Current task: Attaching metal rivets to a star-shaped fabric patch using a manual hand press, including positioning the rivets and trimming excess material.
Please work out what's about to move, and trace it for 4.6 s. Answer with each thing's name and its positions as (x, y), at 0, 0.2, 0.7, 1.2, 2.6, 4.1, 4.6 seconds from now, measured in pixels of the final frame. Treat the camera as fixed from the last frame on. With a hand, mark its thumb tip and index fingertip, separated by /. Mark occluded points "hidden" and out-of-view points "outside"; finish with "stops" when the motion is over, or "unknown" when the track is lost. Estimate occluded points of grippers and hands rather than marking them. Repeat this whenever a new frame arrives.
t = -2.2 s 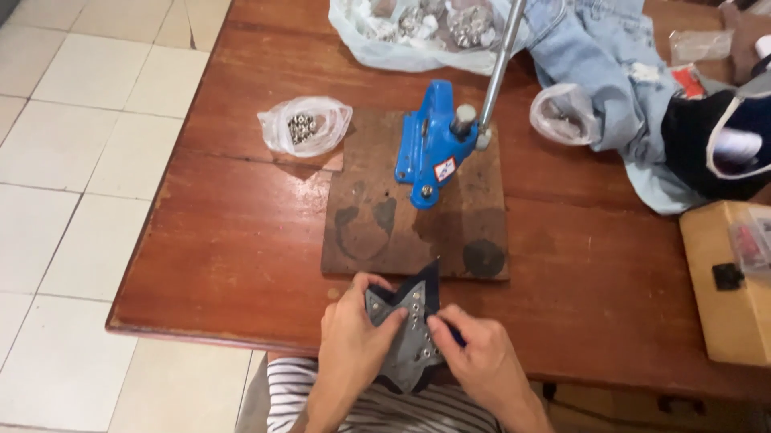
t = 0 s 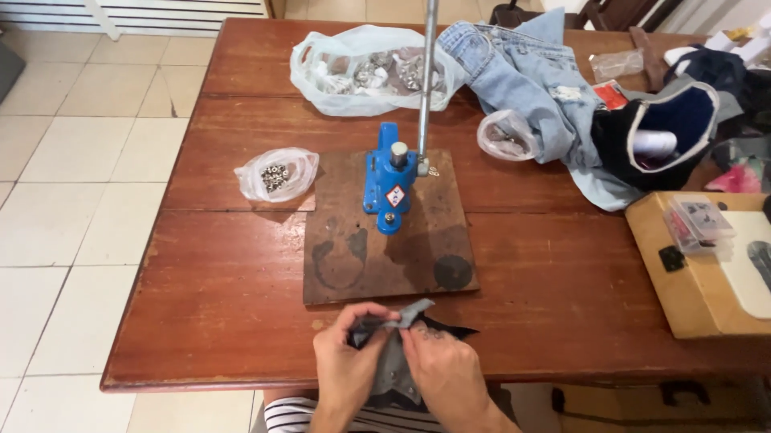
gray and navy star-shaped fabric patch: (395, 355) (393, 341) (400, 344) (402, 340) (407, 341) (324, 319) (308, 324)
dark purple thread snips: hidden (420, 325) (429, 328) (415, 318) (413, 322) (538, 262) (538, 262)
left hand: (389, 326)/(385, 315) (376, 308)/(364, 297) (391, 330)/(378, 305) (394, 318)/(379, 304) (396, 326)/(380, 323) (275, 306)/(287, 293) (279, 312)/(285, 302)
right hand: (402, 335)/(414, 340) (418, 336)/(428, 344) (424, 342)/(443, 347) (415, 332)/(433, 329) (413, 327)/(437, 349) (354, 300)/(348, 281) (330, 280)/(340, 284)

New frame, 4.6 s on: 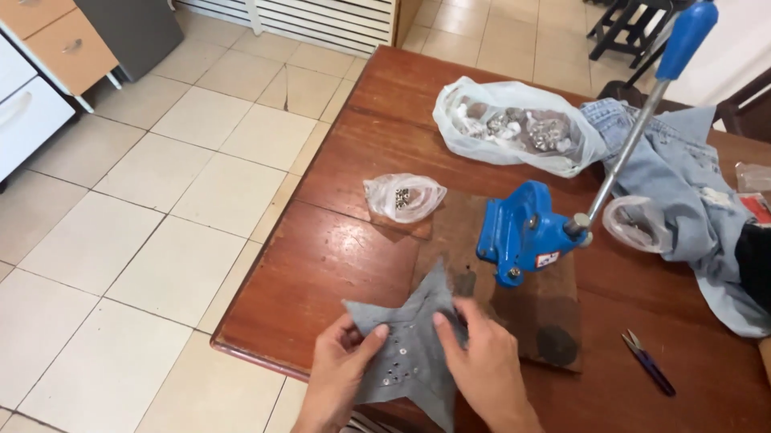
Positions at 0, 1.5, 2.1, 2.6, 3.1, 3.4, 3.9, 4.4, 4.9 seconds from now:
gray and navy star-shaped fabric patch: (407, 349) (407, 352) (404, 349) (424, 352) (516, 335) (520, 312) (518, 311) stops
left hand: (383, 327)/(388, 319) (365, 315)/(373, 328) (363, 316)/(371, 323) (395, 331)/(396, 337) (503, 298)/(505, 296) (502, 276)/(498, 275) (506, 270)/(496, 268) (502, 274)/(477, 252) (516, 282)/(513, 270)
right hand: (440, 313)/(446, 319) (397, 225)/(390, 216) (530, 277)/(544, 262) (536, 312)/(550, 285) (528, 306)/(528, 301) (518, 272)/(526, 270) (510, 264)/(520, 262) (511, 268)/(522, 264) (513, 271)/(522, 266)

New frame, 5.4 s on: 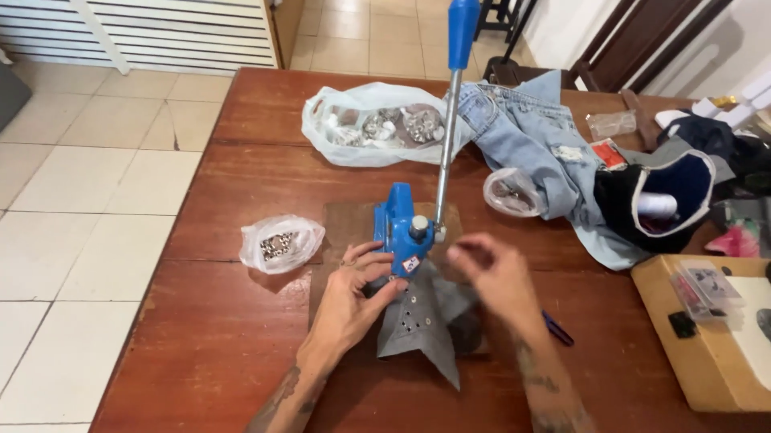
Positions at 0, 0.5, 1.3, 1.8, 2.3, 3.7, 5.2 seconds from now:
metal press lever with blue grip: (453, 102) (453, 102) (453, 102) (453, 102) (453, 102) (453, 102) (438, 357)
left hand: (409, 282)/(405, 270) (406, 282)/(406, 273) (405, 287)/(402, 275) (407, 293)/(400, 276) (405, 296)/(399, 275) (403, 296)/(398, 273) outside
right hand: (444, 254)/(452, 241) (461, 219)/(459, 219) (415, 264)/(419, 263) (409, 275)/(410, 274) (405, 282)/(404, 277) (398, 281)/(405, 274) (405, 278)/(410, 266)

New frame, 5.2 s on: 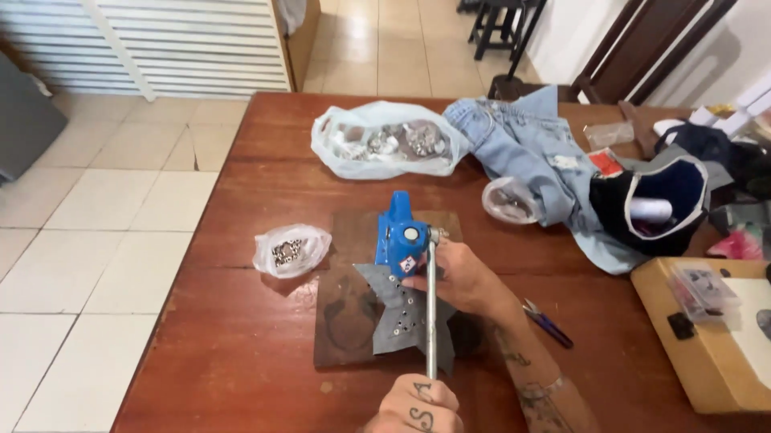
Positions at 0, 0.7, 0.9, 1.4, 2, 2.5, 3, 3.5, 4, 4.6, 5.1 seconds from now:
gray and navy star-shaped fabric patch: (410, 310) (402, 305) (402, 305) (407, 295) (364, 380) (364, 381) (358, 398) (373, 368) (378, 363) (379, 377) (412, 335)
metal press lever with blue grip: (431, 349) (449, 124) (432, 100) (432, 111) stops
left hand: (453, 412)/outside outside/(476, 53) outside/(454, 17) (365, 254)/(366, 248) (342, 372)/(333, 360) (342, 370)/(331, 358) (333, 373)/(326, 364) (340, 372)/(330, 361) (337, 371)/(328, 362) (362, 367)/(359, 358) (389, 310)/(388, 307)
right hand: (405, 282)/(409, 270) (412, 271)/(410, 241) (406, 275)/(408, 239) (415, 271)/(417, 231) (365, 353)/(369, 333) (282, 242)/(282, 246) (273, 256)/(281, 246) (358, 324)/(359, 314) (394, 275)/(409, 254) (387, 359)/(383, 314) (409, 294)/(410, 294)

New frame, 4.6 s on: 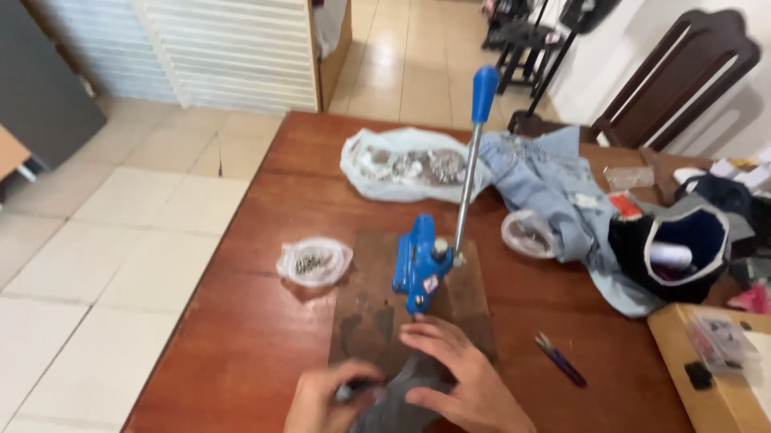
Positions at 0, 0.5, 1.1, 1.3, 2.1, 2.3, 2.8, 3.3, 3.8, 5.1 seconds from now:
gray and navy star-shaped fabric patch: (398, 403) (441, 372) (439, 349) (432, 346) (421, 333) (421, 336) (435, 331) (438, 324) (439, 322) (400, 342)
left hand: (379, 391)/(377, 381) (411, 335)/(410, 332) (419, 301)/(411, 308) (416, 290)/(405, 310) (408, 291)/(393, 310) (403, 291)/(381, 289) (419, 308)/(416, 298) (420, 311)/(418, 296) (420, 312)/(417, 297) (422, 318)/(420, 303)
right hand: (409, 385)/(407, 339) (431, 321)/(431, 321) (420, 293)/(419, 289) (410, 288)/(415, 292) (421, 292)/(425, 303) (419, 294)/(426, 304) (425, 293)/(422, 299) (457, 284)/(465, 286) (481, 257)/(480, 262) (425, 307)/(428, 307)

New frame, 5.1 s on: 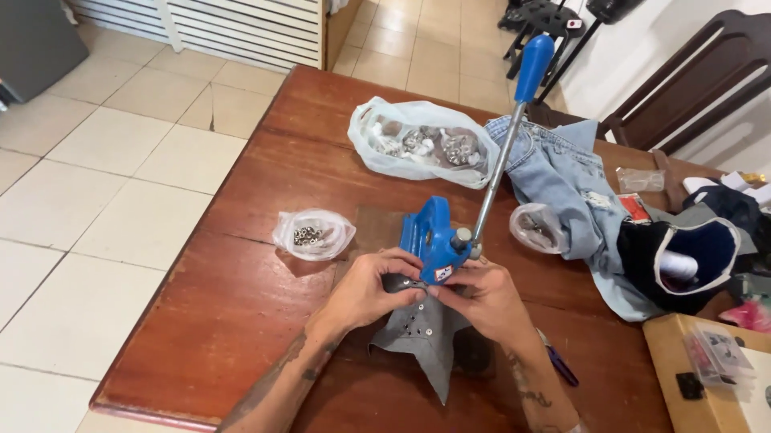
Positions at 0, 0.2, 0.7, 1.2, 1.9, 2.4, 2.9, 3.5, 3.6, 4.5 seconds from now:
gray and navy star-shaped fabric patch: (424, 330) (421, 329) (416, 332) (418, 336) (435, 334) (456, 387) (445, 337) (473, 363) (473, 363) (476, 335)
metal press lever with blue grip: (511, 132) (511, 132) (511, 132) (511, 132) (511, 132) (469, 258) (444, 334) (442, 339) (469, 339) (524, 129)
left hand: (423, 299)/(422, 283) (424, 299)/(423, 281) (425, 301)/(426, 280) (423, 301)/(424, 279) (545, 55)/(507, 49) (676, 330)/(646, 351) (449, 372)/(424, 385) (461, 396)/(430, 410) outside (428, 150)/(412, 159)
right hand: (428, 288)/(431, 288) (422, 287)/(429, 286) (428, 290)/(436, 290) (431, 289)/(432, 281) (428, 284)/(449, 286) (427, 291)/(433, 284) (430, 282)/(440, 274) (464, 270)/(457, 252) (466, 269)/(460, 245) (443, 272)/(452, 241)

